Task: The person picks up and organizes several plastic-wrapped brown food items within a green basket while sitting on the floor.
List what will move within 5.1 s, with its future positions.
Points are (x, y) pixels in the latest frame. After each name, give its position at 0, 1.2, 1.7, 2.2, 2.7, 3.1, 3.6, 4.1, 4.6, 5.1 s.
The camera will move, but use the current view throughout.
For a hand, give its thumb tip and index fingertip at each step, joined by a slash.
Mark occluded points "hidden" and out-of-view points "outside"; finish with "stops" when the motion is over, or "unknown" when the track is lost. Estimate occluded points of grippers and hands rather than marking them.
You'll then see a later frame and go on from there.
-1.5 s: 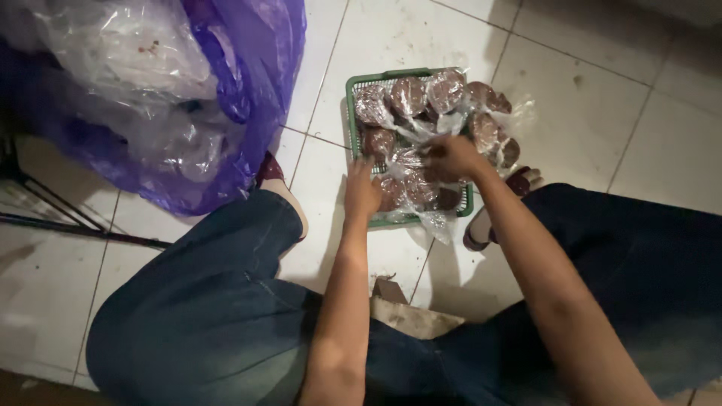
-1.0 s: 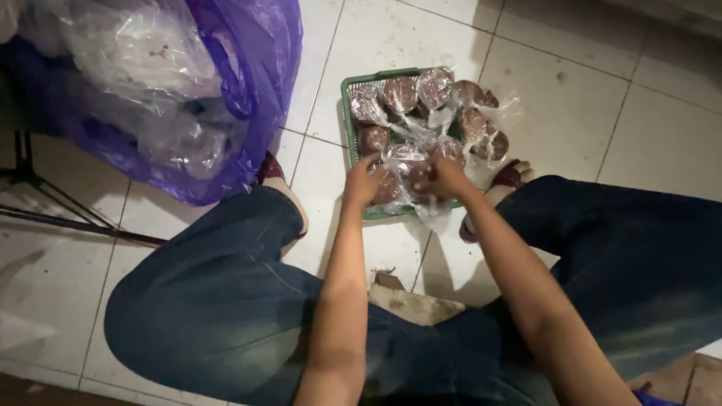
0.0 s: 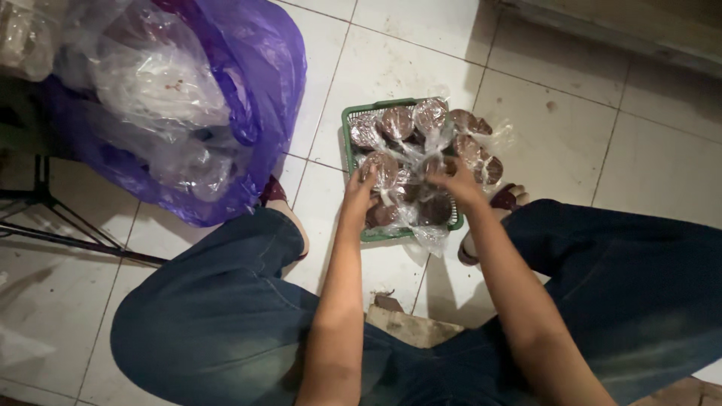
plastic-wrapped brown cake: (381, 171) (389, 151) (396, 159) (402, 160) (414, 152) (462, 145) (465, 136) (464, 135) (410, 151) (406, 154)
plastic-wrapped brown cake: (373, 160) (373, 160) (373, 160) (373, 160) (373, 160) (374, 162) (369, 158) (373, 152) (378, 143) (378, 143)
left hand: (374, 170)/(369, 167) (390, 160)/(383, 146) (401, 168)/(389, 150) (398, 166)/(389, 154) (405, 160)/(398, 151) (367, 161)/(365, 153) (391, 158)/(396, 149) (388, 150)/(400, 137) (379, 128)/(369, 123) (382, 134)/(378, 142)
right hand: (426, 179)/(442, 159) (401, 154)/(406, 143) (413, 162)/(417, 149) (416, 136)/(416, 122) (416, 154)/(420, 138) (474, 135)/(467, 136) (478, 126)/(470, 127) (473, 128)/(472, 122) (402, 147)/(424, 143) (404, 157)/(426, 151)

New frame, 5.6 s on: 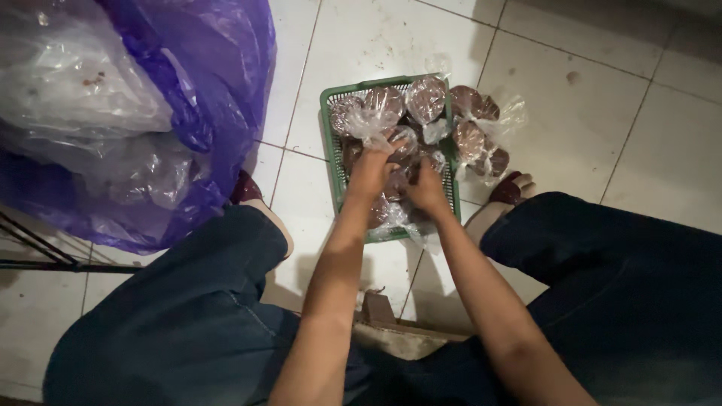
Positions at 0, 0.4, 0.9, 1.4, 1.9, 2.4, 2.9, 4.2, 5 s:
plastic-wrapped brown cake: (397, 180) hidden hidden hidden (403, 185) (413, 199) (397, 187) stops
left hand: (397, 167)/(405, 138) (399, 171)/(406, 144) (365, 154)/(374, 120) (392, 166)/(401, 142) (396, 169)/(398, 140) (397, 169)/(399, 138) (395, 167)/(408, 138) (397, 170)/(401, 142) (397, 167)/(399, 133)
right hand: (400, 186)/(416, 162) (410, 154)/(417, 136) (392, 158)/(412, 129) (393, 160)/(410, 137) (395, 185)/(414, 169) (415, 186)/(424, 183) (419, 155)/(433, 134) (410, 146)/(428, 134) (456, 146)/(476, 117)

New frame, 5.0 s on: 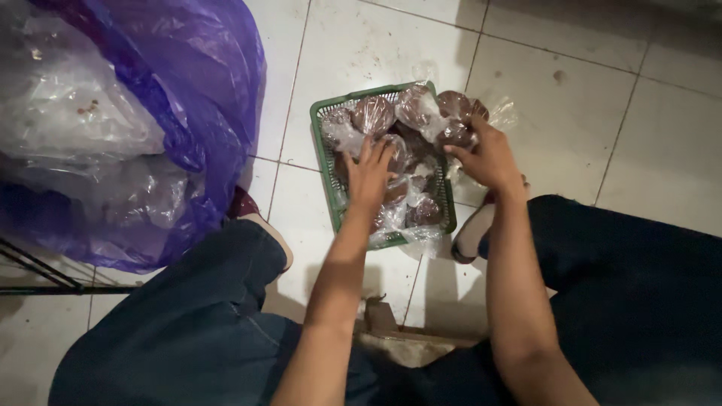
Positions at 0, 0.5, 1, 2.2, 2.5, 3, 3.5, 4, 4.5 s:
plastic-wrapped brown cake: (390, 152) (390, 152) (394, 151) (394, 157) (401, 167) (383, 157) (402, 167) (409, 165) (400, 178)
plastic-wrapped brown cake: (457, 135) (453, 140) (455, 140) (453, 158) (468, 160) (466, 149) stops
left hand: (394, 176)/(393, 143) (400, 180)/(391, 144) (412, 174)/(418, 147) (428, 202)/(424, 186) (406, 172)/(396, 175) (380, 160)/(375, 162) (405, 179)/(419, 156) (408, 183)/(412, 145) (407, 173)/(386, 135)
right hand: (447, 151)/(464, 121) (442, 156)/(458, 132) (449, 146)/(466, 122) (453, 158)/(467, 149) (465, 163)/(480, 154) (419, 182)/(416, 179) (440, 179)/(443, 182) (432, 164)/(446, 166) (426, 188)/(438, 167)

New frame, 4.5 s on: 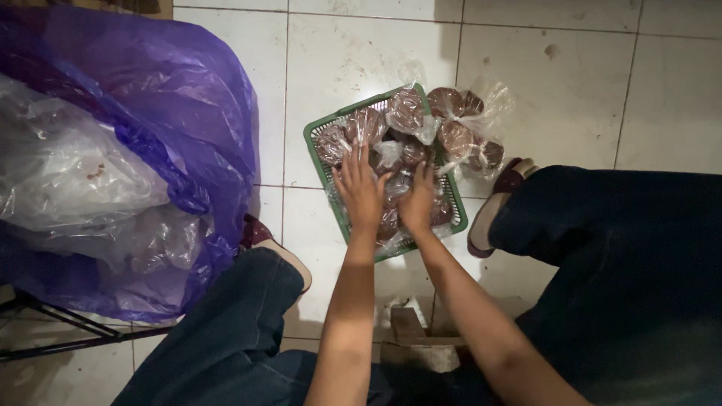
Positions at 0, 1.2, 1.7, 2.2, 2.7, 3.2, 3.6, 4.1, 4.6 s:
plastic-wrapped brown cake: (387, 180) (370, 167) stops
plastic-wrapped brown cake: (364, 126) (364, 126) (364, 126) (353, 139) (348, 137) (355, 142) (350, 136) (345, 141) (346, 135)
plastic-wrapped brown cake: (405, 111) (405, 111) (405, 111) (405, 111) (396, 117) (389, 114) stops
plastic-wrapped brown cake: (394, 201) (378, 205) stops
left hand: (391, 175)/(361, 141) (329, 195)/(303, 174) (358, 190)/(349, 180) (369, 156)/(366, 152) (345, 180)/(340, 164) (331, 177)/(313, 140) (319, 173)/(323, 145) (327, 145)/(310, 130) (329, 149)/(320, 131)
right hand: (416, 185)/(424, 161) (368, 237)/(367, 199) (378, 209)/(381, 182) (395, 162)/(391, 161) (390, 141)/(410, 103) (368, 163)/(362, 135) (368, 156)/(364, 136) (353, 168)/(357, 142) (364, 158)/(366, 137)

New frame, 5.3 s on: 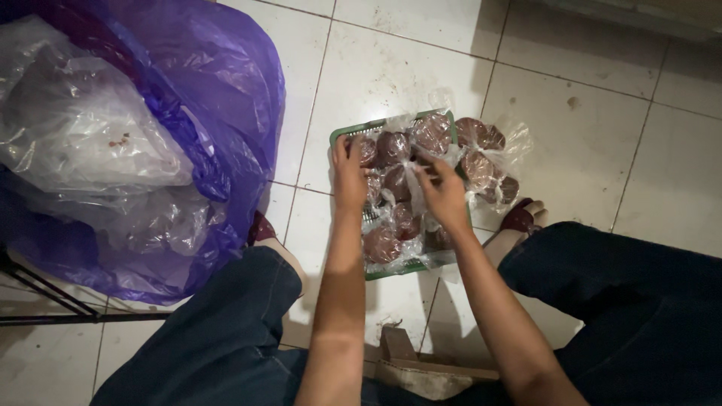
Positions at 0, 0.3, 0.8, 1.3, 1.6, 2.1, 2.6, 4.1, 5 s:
plastic-wrapped brown cake: (406, 221) (406, 221) (406, 221) (406, 221) (406, 221) (402, 223) (397, 238) (396, 219) (395, 228)
left hand: (358, 171)/(359, 134) (380, 162)/(386, 126) (394, 169)/(408, 133) (408, 167)/(399, 118) (399, 179)/(389, 137) (367, 220)/(357, 194) (342, 230)/(339, 219) (344, 237)/(339, 213) (355, 231)/(345, 215)
right hand: (419, 169)/(422, 155) (424, 163)/(432, 130) (450, 136)/(458, 126) (423, 146)/(437, 122) (447, 160)/(456, 149) (401, 233)/(416, 209) (392, 253)/(405, 220) (386, 217)/(375, 192) (382, 259)/(380, 244)

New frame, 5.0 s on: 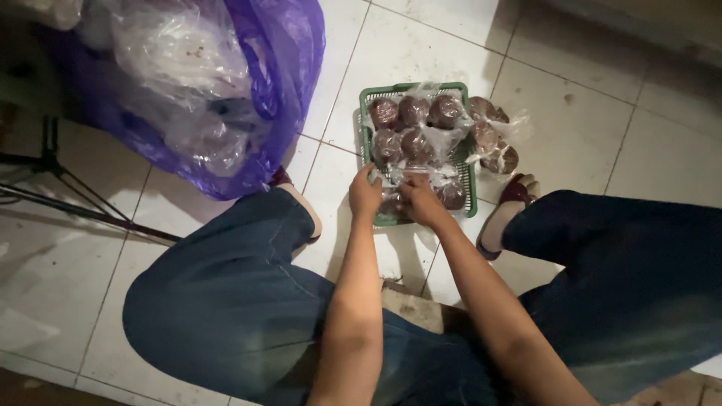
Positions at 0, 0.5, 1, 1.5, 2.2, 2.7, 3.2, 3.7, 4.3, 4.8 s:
plastic-wrapped brown cake: (387, 147) (387, 147) (387, 147) (387, 147) (387, 147) (387, 147) (387, 147) (387, 147) (387, 147) (372, 145)
plastic-wrapped brown cake: (413, 180) (404, 166) (423, 169) (492, 163) (457, 151) (444, 142) stops
left hand: (378, 178)/(371, 164) (377, 151)/(379, 169) (426, 147)/(416, 145) (437, 166)/(457, 144) (441, 152)/(446, 128) (437, 169)/(446, 140) (402, 174)/(408, 149) (384, 189)/(395, 166) (403, 171)/(391, 163) (386, 148)/(373, 142)
right hand: (398, 207)/(399, 192) (405, 175)/(417, 146) (436, 166)/(431, 161) (507, 153)/(508, 158) (459, 156)/(464, 160) (459, 160)/(461, 160) (458, 179)/(463, 165) (410, 195)/(418, 173) (423, 168)/(427, 169) (402, 206)/(405, 188)

